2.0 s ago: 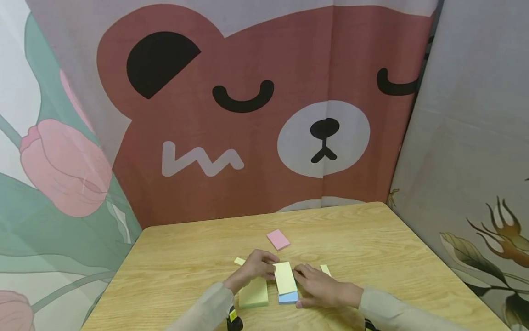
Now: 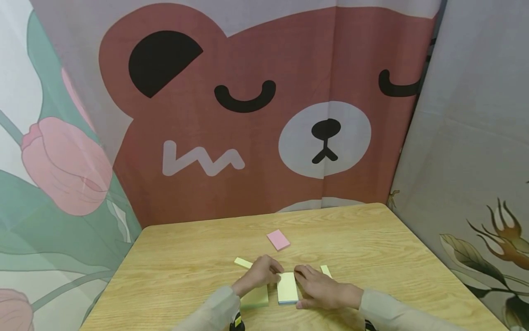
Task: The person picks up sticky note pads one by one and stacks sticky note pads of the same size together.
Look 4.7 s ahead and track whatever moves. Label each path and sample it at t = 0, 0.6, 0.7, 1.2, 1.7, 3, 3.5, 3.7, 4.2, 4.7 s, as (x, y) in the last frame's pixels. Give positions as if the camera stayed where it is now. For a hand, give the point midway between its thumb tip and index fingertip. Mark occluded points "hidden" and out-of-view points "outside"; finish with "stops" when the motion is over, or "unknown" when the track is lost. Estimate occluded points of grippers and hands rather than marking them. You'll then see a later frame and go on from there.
left hand: (284, 278) (284, 279) (284, 280) (285, 278) (286, 284) (283, 291) stops

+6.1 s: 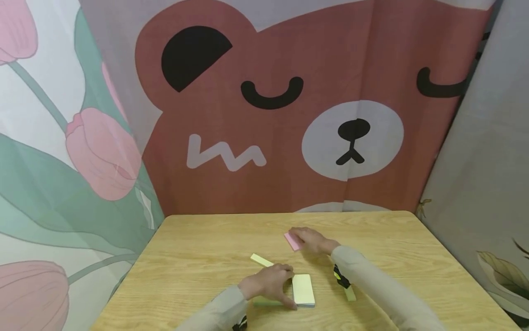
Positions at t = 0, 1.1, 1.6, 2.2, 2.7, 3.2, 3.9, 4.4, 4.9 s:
pink sticky note pad: (294, 240) (295, 242) (297, 242) (298, 242) (298, 243) (299, 244) (299, 246) stops

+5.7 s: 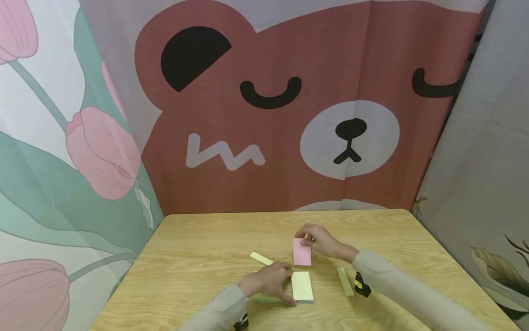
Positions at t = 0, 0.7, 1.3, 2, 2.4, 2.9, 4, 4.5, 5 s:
pink sticky note pad: (303, 252) (306, 259) (304, 265) (303, 269) (302, 274) (301, 280) stops
right hand: (300, 241) (303, 246) (301, 253) (300, 258) (299, 262) (298, 269) (298, 274) stops

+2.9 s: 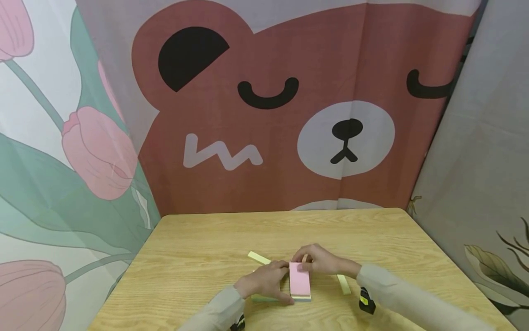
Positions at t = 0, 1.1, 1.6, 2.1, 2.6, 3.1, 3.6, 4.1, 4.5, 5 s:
left hand: (296, 286) (297, 286) (297, 287) (298, 286) (296, 285) (294, 285) (290, 281) (290, 277) (287, 266) (278, 256)
right hand: (296, 268) (296, 273) (295, 273) (295, 274) (296, 273) (296, 272) (301, 263) (308, 259) (314, 262) (317, 265)

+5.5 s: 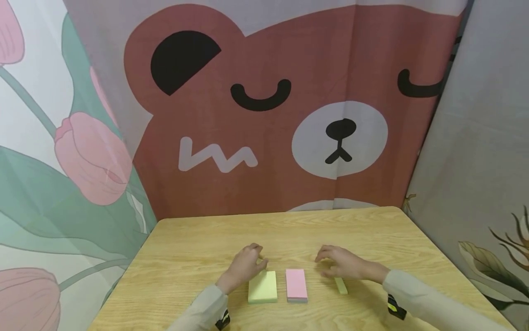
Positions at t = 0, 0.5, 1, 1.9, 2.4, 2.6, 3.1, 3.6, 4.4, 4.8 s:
narrow yellow sticky note pad: (340, 282) (340, 282) (340, 282) (338, 280) (339, 280) (338, 279) (338, 279) (339, 279) (331, 281) (325, 282)
left hand: (266, 257) (261, 262) (254, 260) stops
right hand: (319, 269) (327, 275) (332, 271) (334, 272) (334, 272) (334, 272) (335, 271) (335, 271) (329, 268) (324, 270)

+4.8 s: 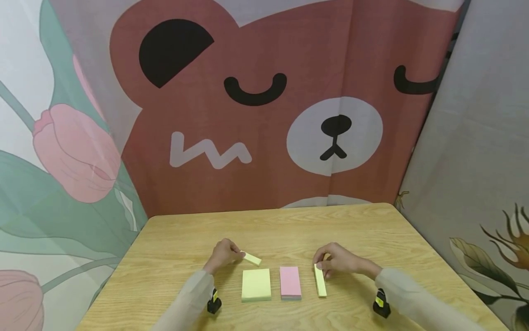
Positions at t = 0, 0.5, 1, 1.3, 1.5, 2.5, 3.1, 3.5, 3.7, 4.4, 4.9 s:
right hand: (318, 268) (312, 268) (309, 270) (308, 270) (308, 270) (313, 275) (315, 282) stops

